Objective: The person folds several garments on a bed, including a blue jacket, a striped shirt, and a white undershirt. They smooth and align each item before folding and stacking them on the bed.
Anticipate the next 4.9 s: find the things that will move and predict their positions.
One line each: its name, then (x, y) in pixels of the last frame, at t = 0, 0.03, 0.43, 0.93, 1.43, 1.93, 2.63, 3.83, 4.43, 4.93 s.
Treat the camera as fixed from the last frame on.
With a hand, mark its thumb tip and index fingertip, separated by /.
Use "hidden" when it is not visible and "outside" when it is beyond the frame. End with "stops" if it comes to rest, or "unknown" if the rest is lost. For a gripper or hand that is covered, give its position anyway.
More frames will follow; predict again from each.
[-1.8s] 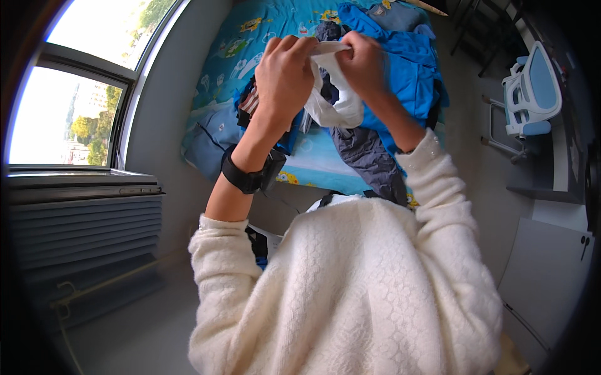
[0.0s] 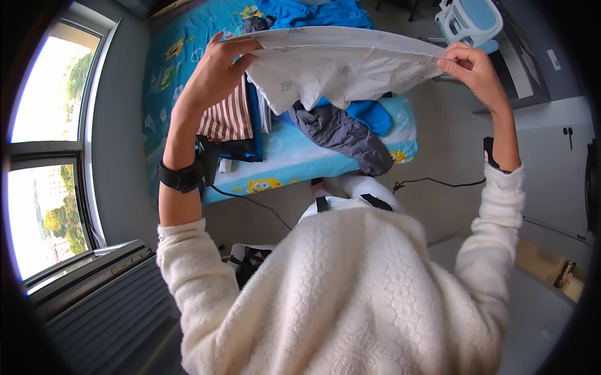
white patterned underwear: (338, 67) (342, 67) (484, 142) (527, 141) (525, 108) (515, 62) (500, 15) outside outside outside
left hand: (248, 54)/(259, 48) (248, 50)/(259, 44) (466, 130)/(475, 101) (508, 109)/(511, 109) (511, 54)/(504, 52) (494, 24)/(497, 26) outside outside outside outside
right hand: (441, 63)/(446, 69) (445, 66)/(451, 73) (518, 117)/(505, 107) (550, 165)/(549, 160) (538, 150)/(541, 148) (531, 95)/(532, 93) (518, 24)/(517, 23) outside outside outside

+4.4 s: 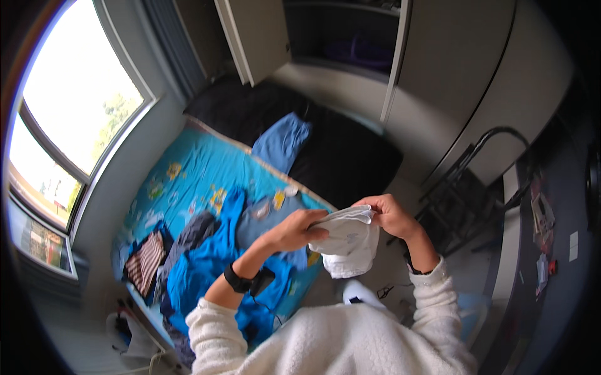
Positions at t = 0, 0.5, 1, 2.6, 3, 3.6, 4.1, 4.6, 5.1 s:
white patterned underwear: (347, 240) (316, 117) (399, 6) hidden hidden hidden hidden hidden hidden
gray-blue sweatshirt with logo: (268, 220) (268, 220) (268, 220) (268, 220) (277, 230) (277, 222) (281, 201) (326, 130) (328, 142)
left hand: (329, 235)/(329, 225) (324, 147)/(327, 132) (290, 109)/(292, 105) (271, 205)/(273, 207) (268, 258)/(270, 259) (263, 250)/(275, 254) (242, 235)/(246, 231) (288, 166)/(286, 166) (260, 251)/(250, 238)
right hand: (360, 221)/(351, 213) (334, 120)/(319, 126) (387, 15)/(395, 10) (300, 53)/(298, 51) (298, 214)/(314, 204) (293, 210)/(297, 215) (311, 167)/(310, 173) (364, 147)/(363, 151) (375, 174)/(376, 176)

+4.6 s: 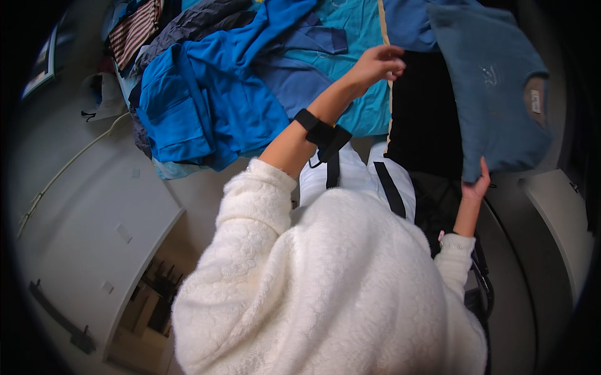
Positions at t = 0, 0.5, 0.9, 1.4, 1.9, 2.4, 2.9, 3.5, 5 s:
gray-blue sweatshirt with logo: (493, 89) (468, 102) stops
blue long-sleeve shirt with navy collar: (296, 80) (296, 80) (293, 91) (353, 137) (446, 261) outside (292, 359) outside (316, 361)
left hand: (405, 64)/(403, 52) (276, 79)/(278, 53) (276, 83)/(274, 75) (347, 211)/(375, 190) (316, 110)/(325, 102) (203, 324)/(196, 325) (152, 330)/(143, 328) (160, 332)/(137, 332) unknown
right hand: (482, 158)/(478, 151) (450, 182)/(449, 178) (425, 155)/(421, 148) (376, 113)/(371, 80) (486, 213)/(504, 206) (393, 242)/(402, 173) (337, 249)/(315, 209) (335, 325)/(282, 300) (446, 184)/(446, 144)

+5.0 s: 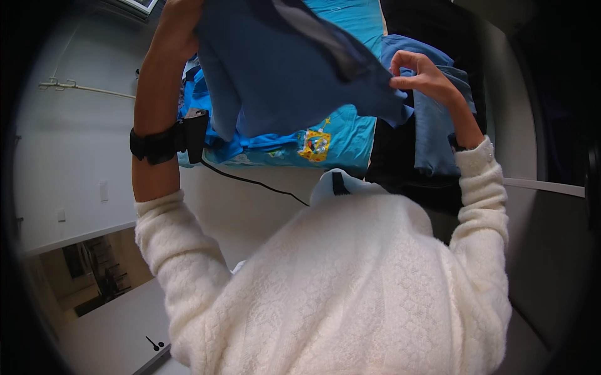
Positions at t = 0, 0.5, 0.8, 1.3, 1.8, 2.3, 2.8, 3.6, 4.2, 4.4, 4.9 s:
blue long-sleeve shirt with navy collar: (286, 75) (235, 83) (259, 65) (178, 107) (164, 121) (135, 89) (179, 78) (208, 97) (216, 100) stops
left hand: outside outside (140, 81)/(139, 65) (100, 75)/(101, 64) (94, 99)/(93, 91) (109, 99)/(109, 94) (121, 76)/(123, 75) (169, 146)/(170, 143) (221, 129)/(222, 128) (226, 133)/(228, 130) (243, 138)/(244, 133)
right hand: (390, 83)/(387, 69) (283, 79)/(281, 49) outside (345, 54)/(340, 47) (200, 154)/(200, 134) (168, 36)/(182, 25) outside (257, 129)/(255, 124) (302, 101)/(291, 95) (296, 96)/(290, 92) (318, 111)/(321, 105)

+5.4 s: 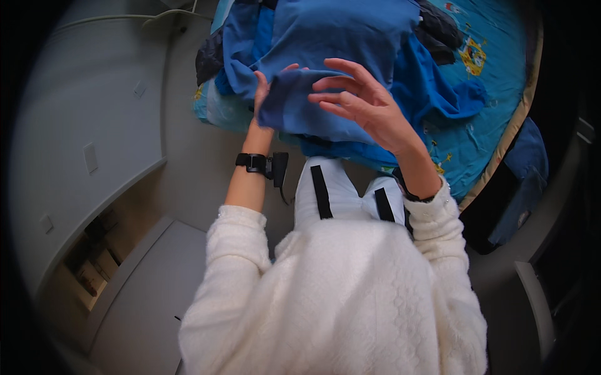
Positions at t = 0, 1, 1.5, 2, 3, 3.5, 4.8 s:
blue long-sleeve shirt with navy collar: (333, 56) (331, 67) (258, 22) (318, 74) (327, 116) (322, 126) (326, 95)
left hand: (254, 70)/(298, 66) (236, 36)/(230, 40) (278, 89)/(279, 59) (257, 99)/(258, 96) (218, 132)/(211, 115) (244, 145)/(243, 140) (261, 86)/(260, 71)
right hand: (346, 104)/(336, 72) (356, 149)/(361, 139) (381, 95)/(363, 92) (383, 109)/(386, 109) (406, 157)/(436, 130) (386, 169)/(384, 165) (356, 144)/(363, 148)

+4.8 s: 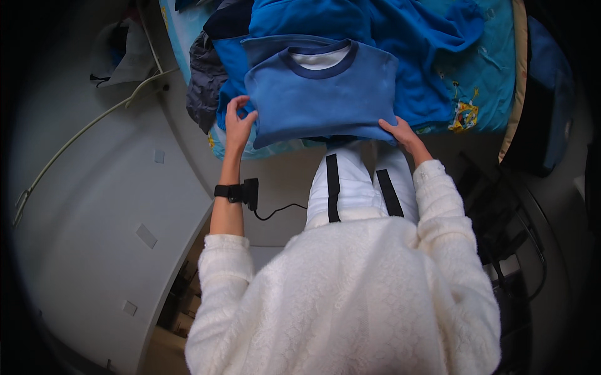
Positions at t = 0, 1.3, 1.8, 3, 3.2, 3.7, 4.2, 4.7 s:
blue long-sleeve shirt with navy collar: (321, 94) (325, 89) (395, 122) (487, 40) stops
folded blue pants: (547, 61) (547, 61) (547, 61) (551, 55) (544, 73) (460, 86) stops
left hand: (258, 113)/(249, 100) (273, 93)/(239, 87) (273, 93)/(283, 97) (438, 78)/(427, 76) (464, 58)/(453, 59) (421, 112)/(415, 111) (382, 96)/(368, 91) (359, 81)/(347, 72)
right hand: (378, 121)/(388, 119) (382, 105)/(377, 107) (470, 145)/(458, 130) (563, 72)/(556, 68) unknown

